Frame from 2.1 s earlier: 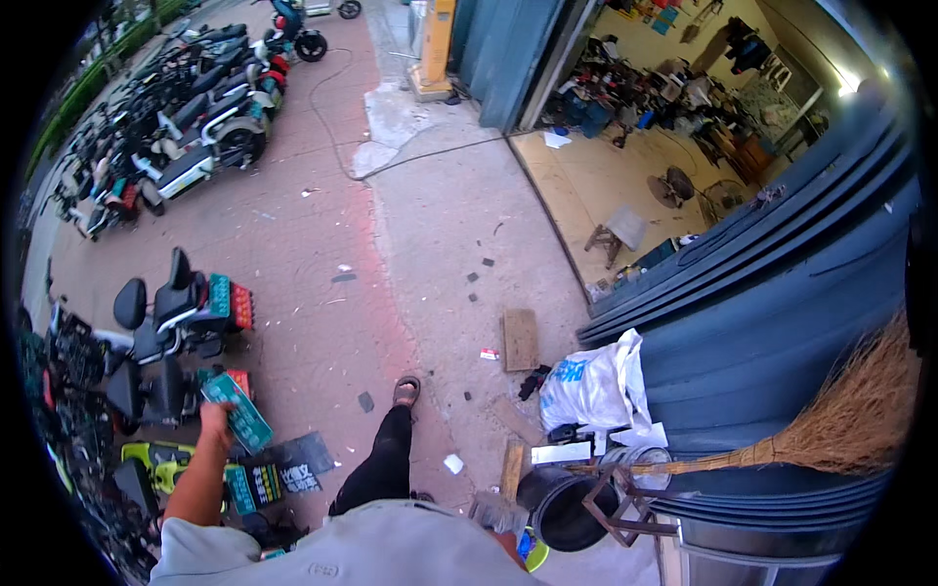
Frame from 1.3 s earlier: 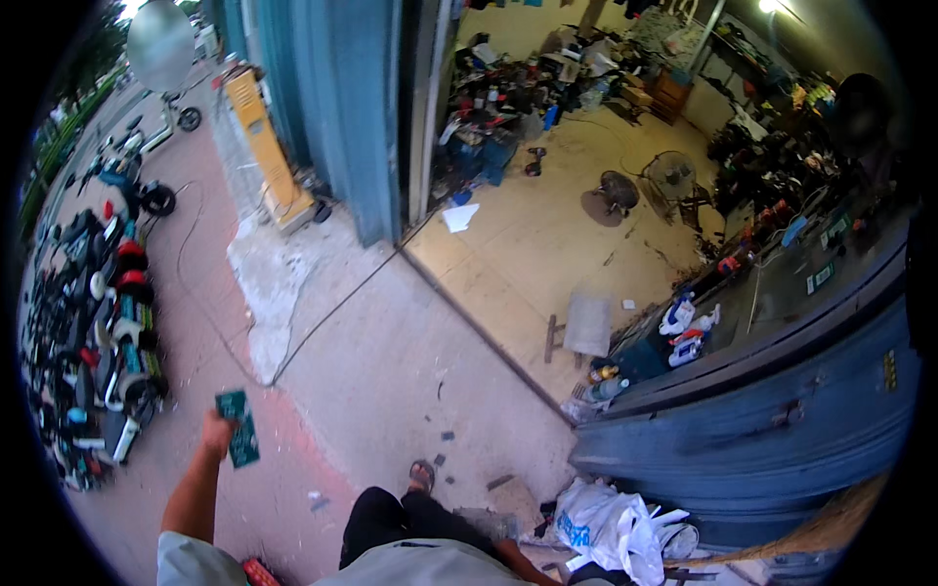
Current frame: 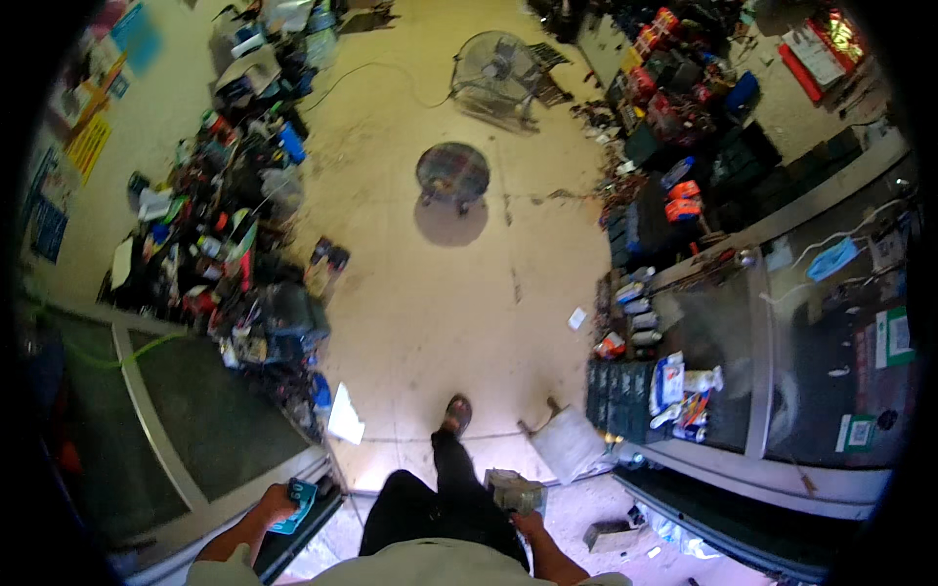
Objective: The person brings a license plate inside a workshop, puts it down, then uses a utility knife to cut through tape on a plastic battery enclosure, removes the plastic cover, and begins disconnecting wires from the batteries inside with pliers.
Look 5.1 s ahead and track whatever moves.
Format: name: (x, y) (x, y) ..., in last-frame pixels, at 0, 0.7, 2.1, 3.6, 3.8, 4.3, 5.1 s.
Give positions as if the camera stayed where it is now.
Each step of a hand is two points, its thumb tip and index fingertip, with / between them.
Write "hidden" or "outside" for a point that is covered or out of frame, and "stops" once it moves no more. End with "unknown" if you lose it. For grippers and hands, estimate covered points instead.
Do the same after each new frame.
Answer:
green license plate: (293, 505) (274, 335) (519, 127) (346, 33) (344, 30) (334, 11) outside
gray plastic battery enclosure: (514, 492) (546, 302) (555, 230) (555, 230) (555, 230) hidden hidden
left hand: (300, 505)/(299, 504) (287, 330)/(285, 331) (517, 113)/(513, 118) (320, 25)/(331, 37) (315, 26)/(329, 37) (311, 8)/(325, 15) outside
right hand: (508, 514)/(513, 517) (545, 321)/(545, 328) (555, 144)/(531, 146) (365, 20)/(367, 30) (370, 12)/(365, 27) outside/(351, 10) outside

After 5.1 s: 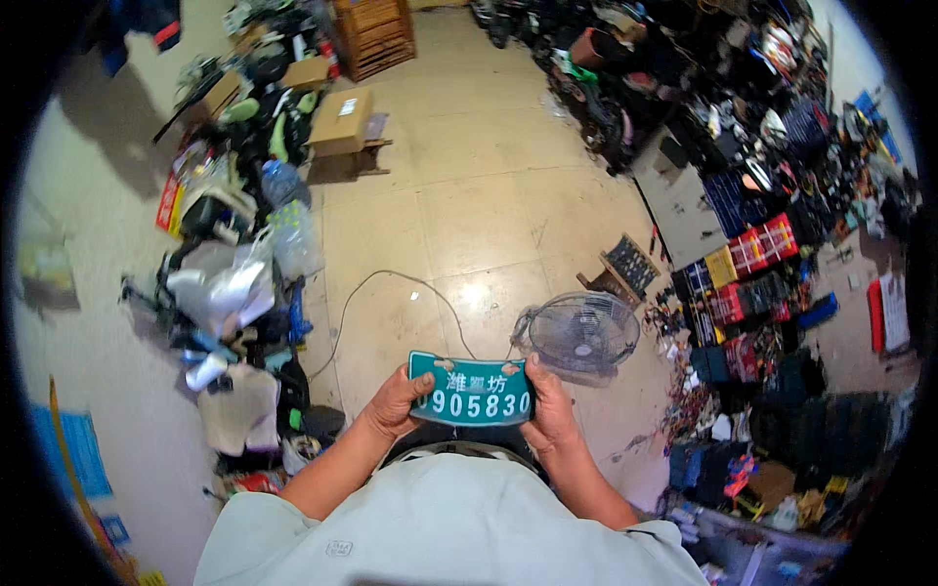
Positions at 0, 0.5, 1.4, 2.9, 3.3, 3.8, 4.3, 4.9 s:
green license plate: (471, 391) (496, 184) (562, 53) outside (720, 2) hidden hidden hidden
left hand: (434, 375)/(451, 368) (480, 176)/(478, 174) (555, 38)/(557, 40) (561, 19)/(562, 24) (561, 22)/(561, 27) (568, 25)/(568, 31) (550, 38)/(549, 40) (542, 45)/(541, 46)
right hand: (535, 356)/(505, 368) (527, 178)/(513, 186) (576, 70)/(575, 74) outside outside outside outside outside

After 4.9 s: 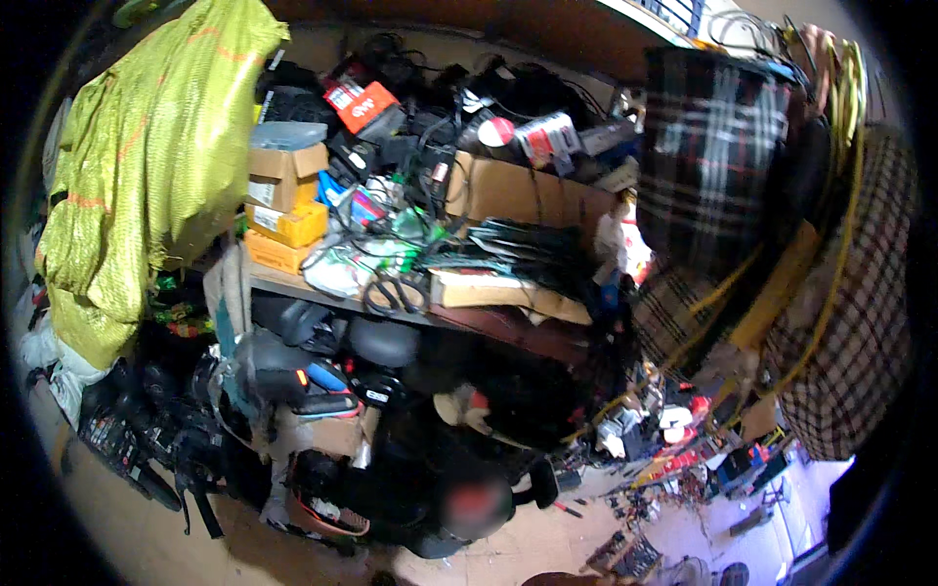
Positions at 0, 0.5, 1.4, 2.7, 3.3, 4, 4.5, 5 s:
red-handled pliers: hidden hidden hidden hidden hidden (711, 434) (707, 430) (735, 421)
left hand: outside outside outside outside (767, 579)/(756, 584) (733, 484)/(729, 489) (704, 438)/(700, 438) (733, 428)/(731, 426)

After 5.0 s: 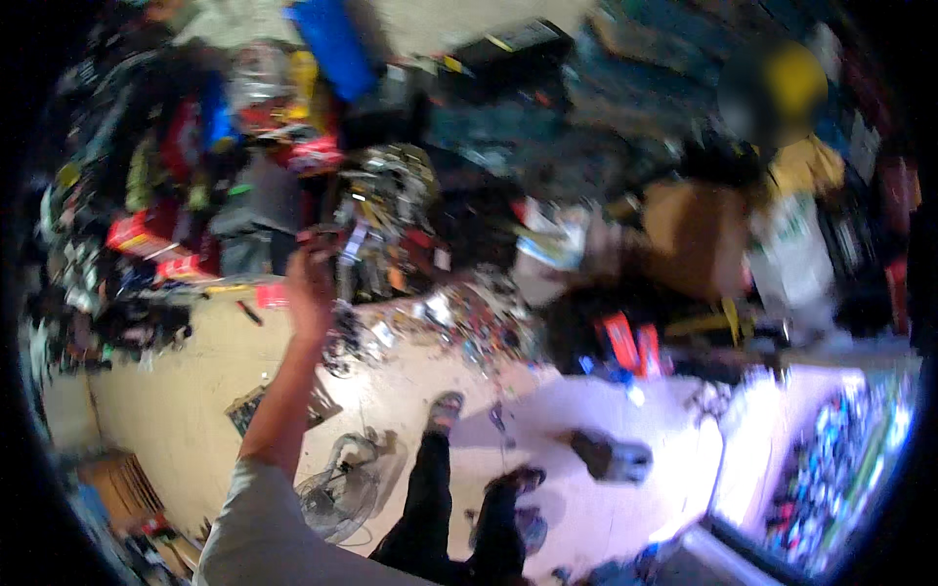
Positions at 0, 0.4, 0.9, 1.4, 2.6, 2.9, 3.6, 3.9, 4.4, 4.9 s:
gray plastic battery enclosure: (619, 460) (619, 460) (619, 460) (619, 460) (619, 454) (625, 454) (620, 444) (618, 443) (615, 447) (615, 430)
red-handled pliers: (319, 240) (481, 453) (586, 567) (621, 539) (655, 522) (665, 489) (662, 472) (665, 480) (656, 482) (669, 495)
left hand: (323, 261)/(324, 249) (462, 451)/(468, 449) (574, 574)/(578, 568) (611, 564)/(620, 559) (610, 502)/(618, 493) (602, 497)/(610, 487) (589, 486)/(597, 477) (596, 480)/(604, 472) (620, 476)/(631, 463) (620, 461)/(633, 447)
right hand: (494, 555)/(497, 554) outside outside (626, 539)/(605, 541) (653, 504)/(652, 499) (656, 469)/(658, 471) (654, 453)/(651, 456) (659, 464)/(656, 462) (647, 470)/(646, 466) (666, 474)/(667, 467)

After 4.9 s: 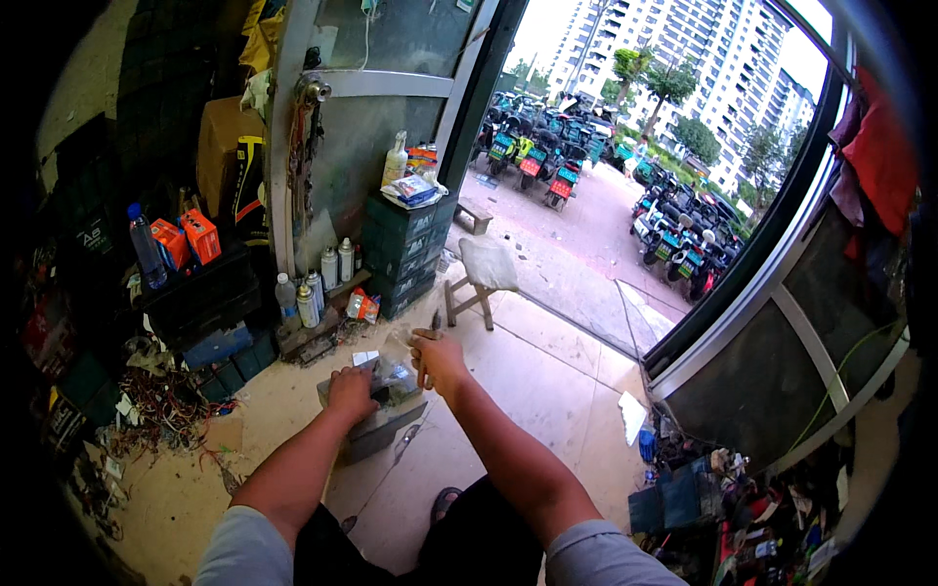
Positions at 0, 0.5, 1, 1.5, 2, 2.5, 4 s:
red-handled pliers: (429, 340) (436, 381) (423, 386) (418, 388) (407, 370) (397, 413) (398, 408)
left hand: (370, 407)/(363, 377) (369, 398)/(360, 381) (366, 394)/(358, 383) (363, 398)/(361, 387) (351, 395)/(343, 385) (334, 404)/(330, 390) (362, 400)/(353, 402)
right hand: (406, 340)/(403, 336) (426, 378)/(420, 379) (417, 395)/(420, 399) (409, 387)/(409, 393) (397, 376)/(395, 377) (388, 412)/(389, 419) (399, 415)/(398, 419)

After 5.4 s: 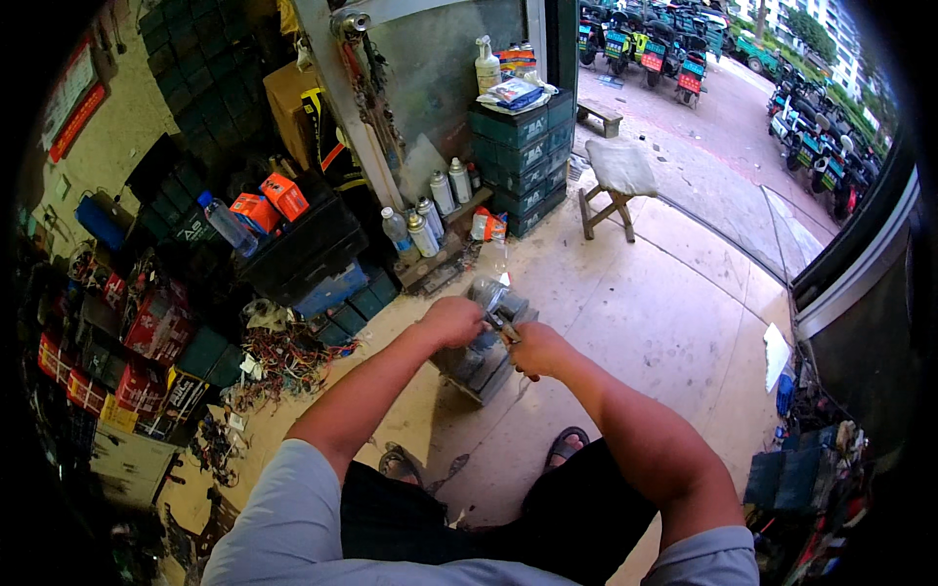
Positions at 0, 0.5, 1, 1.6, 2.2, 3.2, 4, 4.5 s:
red-handled pliers: (510, 338) (513, 336) (508, 331) (510, 324) (551, 261) hidden hidden hidden
right hand: (519, 351)/(517, 351) (517, 349)/(523, 359) (502, 334)/(511, 347) (509, 327)/(521, 330) (535, 268)/(533, 276) (518, 306)/(528, 304) (510, 310)/(513, 306) (507, 307)/(508, 307)

